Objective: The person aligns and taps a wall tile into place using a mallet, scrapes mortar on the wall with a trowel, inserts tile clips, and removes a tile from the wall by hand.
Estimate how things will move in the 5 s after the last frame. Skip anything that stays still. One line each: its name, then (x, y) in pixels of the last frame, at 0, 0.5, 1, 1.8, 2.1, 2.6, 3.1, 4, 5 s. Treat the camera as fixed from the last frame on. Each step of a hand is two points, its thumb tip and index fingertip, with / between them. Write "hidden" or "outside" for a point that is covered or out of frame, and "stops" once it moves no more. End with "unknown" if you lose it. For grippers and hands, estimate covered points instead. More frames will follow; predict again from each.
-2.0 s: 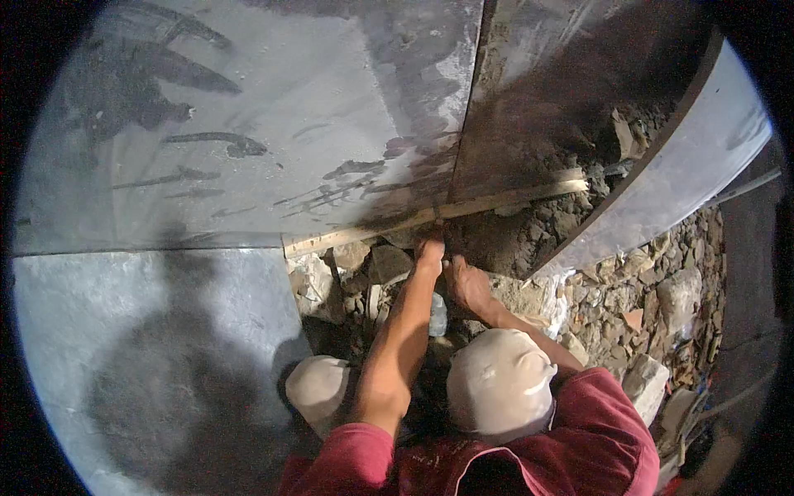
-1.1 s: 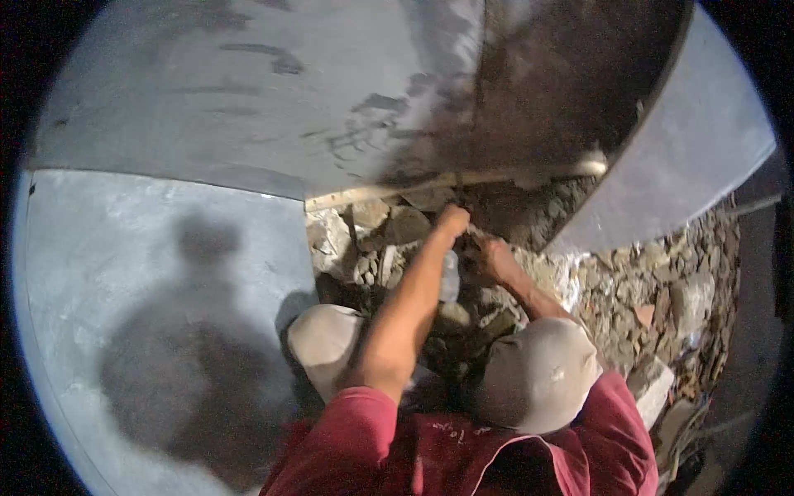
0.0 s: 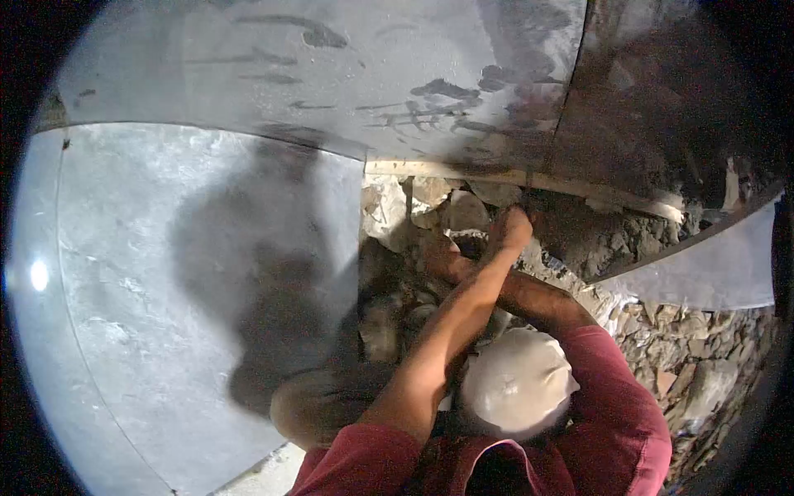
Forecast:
orange terracotta tile shard: (666, 382) (666, 382) (666, 382) (684, 386) (636, 375) (551, 272) (474, 215) (494, 186) (492, 182)
left hand: (519, 225)/(514, 226) (511, 233)/(503, 230) (493, 229)/(485, 226) (506, 221)/(503, 216) (532, 230)/(524, 222) (535, 229)/(530, 233) (539, 231)/(529, 230) (543, 218)/(516, 200) (536, 222)/(523, 211)
right hand: (424, 261)/(426, 256) (444, 318)/(437, 303) (625, 367)/(628, 360) (667, 398)/(672, 394) (636, 388)/(637, 382) (555, 289)/(565, 255) (491, 249)/(480, 227) (499, 203)/(500, 187) (502, 209)/(486, 188)

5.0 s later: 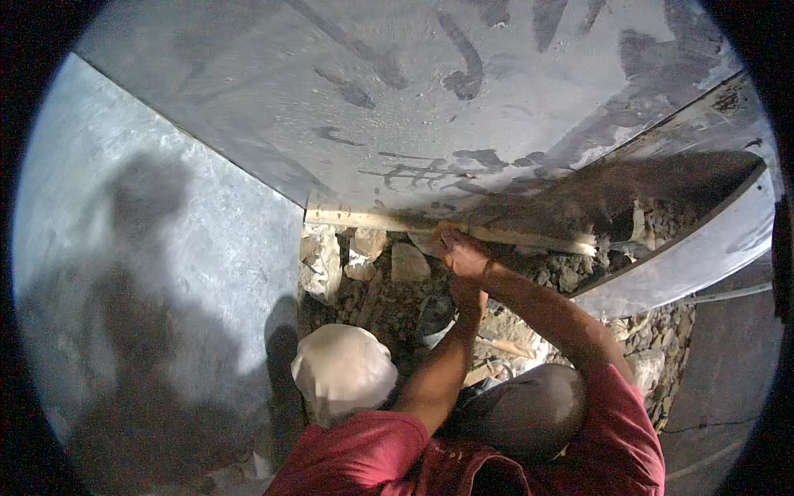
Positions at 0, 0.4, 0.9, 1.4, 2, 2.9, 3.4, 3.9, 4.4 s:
orange terracotta tile shard: (442, 234) (449, 240) (457, 251) (457, 251) (457, 251) (457, 251) (457, 251) (450, 254) (348, 268)
thin metal chisel: hidden hidden (485, 279) (495, 296) (491, 289) (498, 233) (469, 244) (440, 255) (412, 265)
left hand: (477, 268)/(462, 260) (476, 261)/(468, 248) (475, 273)/(478, 270) (493, 282)/(479, 285) (404, 242)/(395, 234) (412, 210)/(406, 207) (420, 234)/(413, 227) (440, 258)/(433, 245) (341, 270)/(347, 256)
right hand: (448, 259)/(433, 240) (458, 263)/(450, 241) (489, 280)/(485, 279) (501, 319)/(503, 311) (497, 315)/(503, 301) (496, 271)/(497, 251) (497, 300)/(502, 284) (507, 314)/(506, 307) (437, 289)/(434, 274)

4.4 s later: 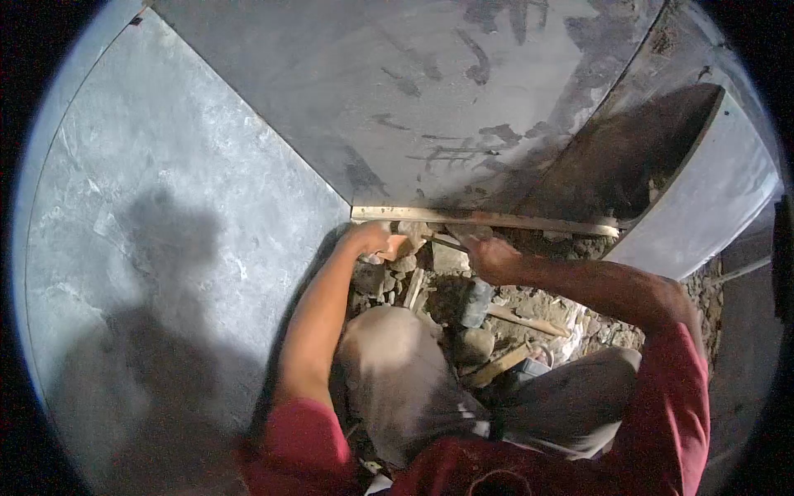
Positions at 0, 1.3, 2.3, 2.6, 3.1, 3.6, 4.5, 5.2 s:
orange terracotta tile shard: (396, 246) (367, 220) (368, 212) (369, 210) (367, 212) (365, 209) (368, 211) (378, 209)
thin metal chisel: (452, 244) (410, 227) (411, 227) (411, 226) (408, 237) (400, 241) (399, 243) (388, 252)
left hand: (388, 253)/(392, 242) (371, 227)/(362, 221) (381, 225)/(366, 215) (380, 225)/(365, 213) (377, 226)/(367, 213) (382, 231)/(370, 216) stops
right hand: (475, 263)/(471, 252) (411, 248)/(416, 242) (416, 244)/(415, 248) (415, 241)/(412, 259) (407, 260)/(410, 262) (399, 256)/(405, 239) (398, 261)/(403, 247) (392, 252)/(396, 245)

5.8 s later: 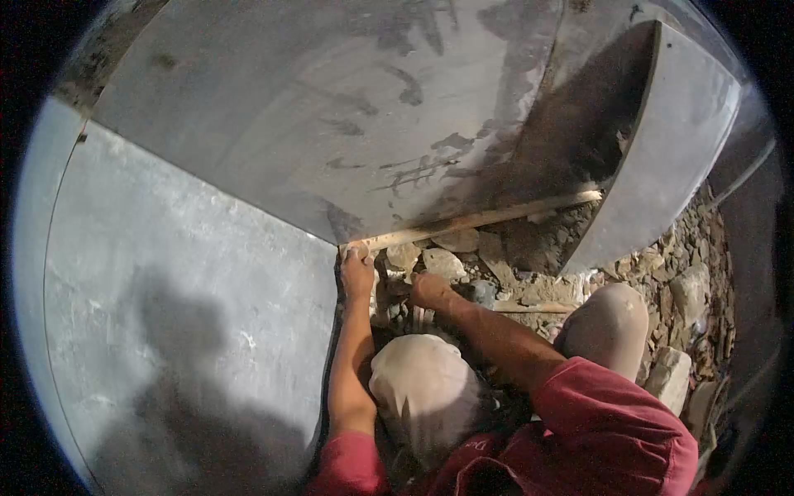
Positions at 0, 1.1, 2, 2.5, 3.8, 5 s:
thin metal chisel: (399, 280) (377, 254) (378, 251) (385, 266) (516, 322) hidden
left hand: (371, 256)/(357, 249) (368, 257)/(352, 251) (365, 258)/(352, 247) (366, 258)/(353, 248) (347, 238)/(335, 232) unknown
right hand: (412, 295)/(419, 284) (381, 271)/(383, 262) (386, 269)/(391, 263) (399, 287)/(402, 274) (534, 328)/(531, 314) (546, 356)/(544, 343)

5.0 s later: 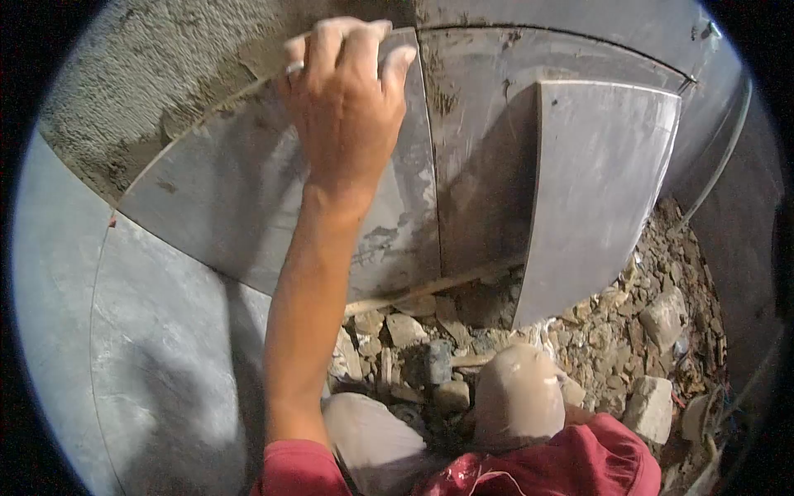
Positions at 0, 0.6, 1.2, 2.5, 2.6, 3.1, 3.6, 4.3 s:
thin metal chisel: hidden hidden (543, 335) (515, 264) (510, 255) (483, 332) hidden hidden
left hand: (409, 55)/(388, 36) (418, 50)/(389, 31) (428, 42)/(411, 24) (448, 269)/(431, 239) (445, 269)/(430, 237) (400, 258)/(406, 242) (343, 276)/(336, 270) (341, 285)/(333, 279)
right hand: (506, 403)/(505, 391) (502, 401)/(502, 390) (538, 349)/(537, 338) (500, 257)/(491, 267) (522, 246)/(507, 257) (486, 343)/(483, 330) (418, 307)/(415, 294) unknown

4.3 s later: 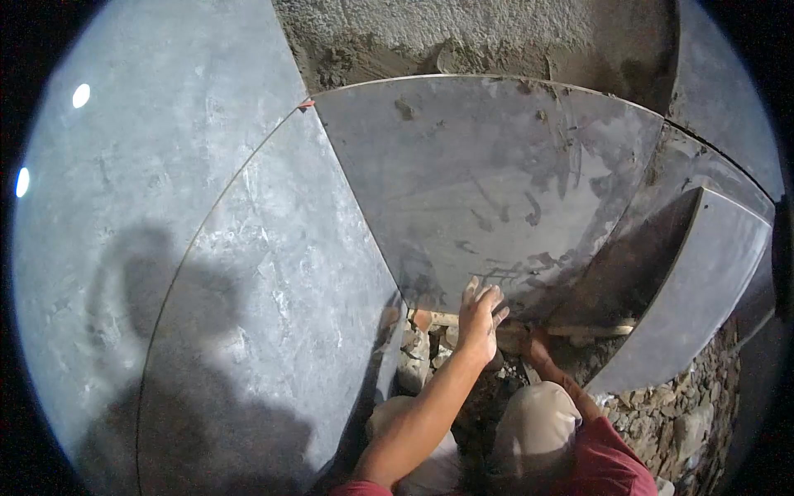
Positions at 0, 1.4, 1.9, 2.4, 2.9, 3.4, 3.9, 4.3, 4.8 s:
left hand: (495, 290)/(476, 282) (535, 315)/(524, 295) (528, 309)/(517, 292) (524, 308)/(510, 291) (522, 302)/(509, 287) (517, 301)/(503, 283) (492, 286)/(477, 271) (481, 281)/(467, 267) (458, 274)/(444, 266)

